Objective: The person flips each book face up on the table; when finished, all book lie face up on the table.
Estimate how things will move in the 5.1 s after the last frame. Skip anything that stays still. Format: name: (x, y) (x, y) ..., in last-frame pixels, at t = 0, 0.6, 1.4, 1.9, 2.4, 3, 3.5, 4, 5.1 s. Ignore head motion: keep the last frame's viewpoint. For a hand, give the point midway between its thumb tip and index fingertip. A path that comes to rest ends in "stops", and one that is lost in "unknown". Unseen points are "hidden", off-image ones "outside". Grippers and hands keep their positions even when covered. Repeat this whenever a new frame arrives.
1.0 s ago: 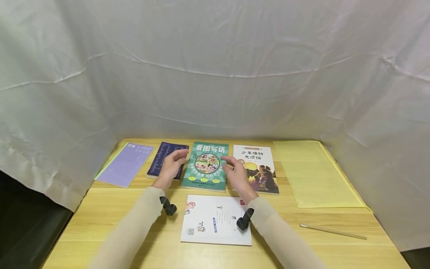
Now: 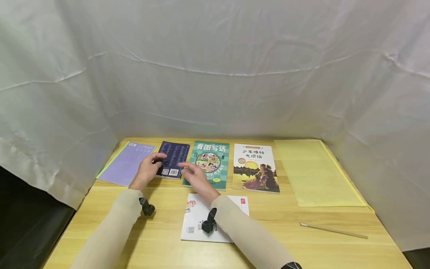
dark blue book: (172, 159) (172, 159) (171, 159) (171, 156) (174, 160) (186, 161) (194, 162) (197, 159) (198, 150)
left hand: (164, 159) (162, 160) (158, 158) (157, 157) (160, 154) (170, 159) (173, 159) (174, 157) (171, 150)
right hand: (181, 167) (174, 168) (179, 161) (186, 164) (197, 164) (213, 158) (221, 154) (224, 149) (228, 148)

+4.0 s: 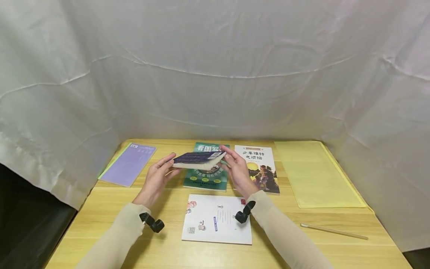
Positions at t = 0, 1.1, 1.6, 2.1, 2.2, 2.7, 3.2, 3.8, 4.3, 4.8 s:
dark blue book: (198, 159) (199, 151) (199, 156) (198, 160) (198, 162) (199, 163) (199, 164) (197, 165) (195, 168) (192, 169)
right hand: (224, 150) (229, 149) (228, 150) (225, 154) (224, 156) (222, 158) (222, 158) (223, 160) (217, 165) (213, 168)

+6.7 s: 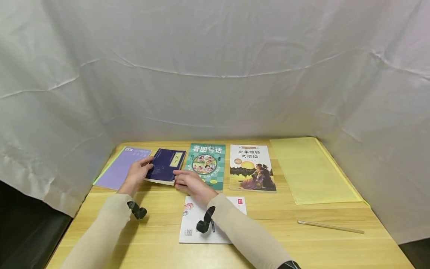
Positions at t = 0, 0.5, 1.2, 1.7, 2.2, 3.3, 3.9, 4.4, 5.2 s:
white children's book with cartoon figures: (210, 220) (210, 220) (210, 220) (210, 220) (210, 220) (213, 217) (212, 218) (211, 222) (216, 210)
left hand: (154, 160) (154, 159) (169, 169) (178, 190) (180, 203) (185, 204) (186, 202) (186, 200) (187, 196)
right hand: (175, 175) (176, 176) (211, 172) (238, 181) (252, 197) (249, 197) (243, 198) (240, 200) (242, 196)

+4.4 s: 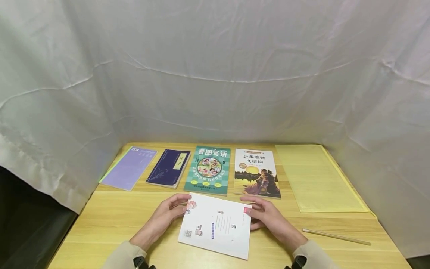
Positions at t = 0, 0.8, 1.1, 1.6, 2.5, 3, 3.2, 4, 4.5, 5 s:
white children's book with cartoon figures: (216, 225) (222, 213) (220, 214) (220, 219) (215, 214) (218, 202) (218, 200) (220, 195) (219, 191) (218, 187)
left hand: (190, 202) (192, 198) (193, 200) (191, 200) (191, 196) (190, 192) (191, 192) (189, 190) (187, 181) (187, 178)
right hand: (244, 205) (247, 200) (246, 200) (243, 199) (243, 198) (246, 190) (247, 189) (251, 185) (251, 182) (253, 178)

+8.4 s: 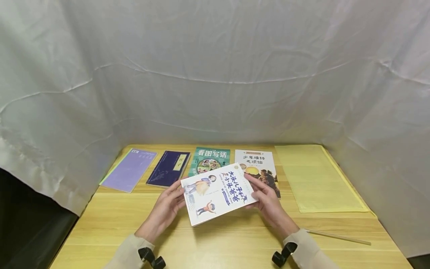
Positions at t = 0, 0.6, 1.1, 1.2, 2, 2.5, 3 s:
white children's book with cartoon figures: (219, 194) (220, 196) (221, 198) (222, 200) (221, 219) (220, 223) (220, 223)
left hand: (186, 183) (189, 184) (193, 191) (194, 192) (195, 209) (195, 211) (195, 214)
right hand: (250, 184) (248, 185) (249, 187) (249, 187) (248, 206) (248, 210) (248, 212)

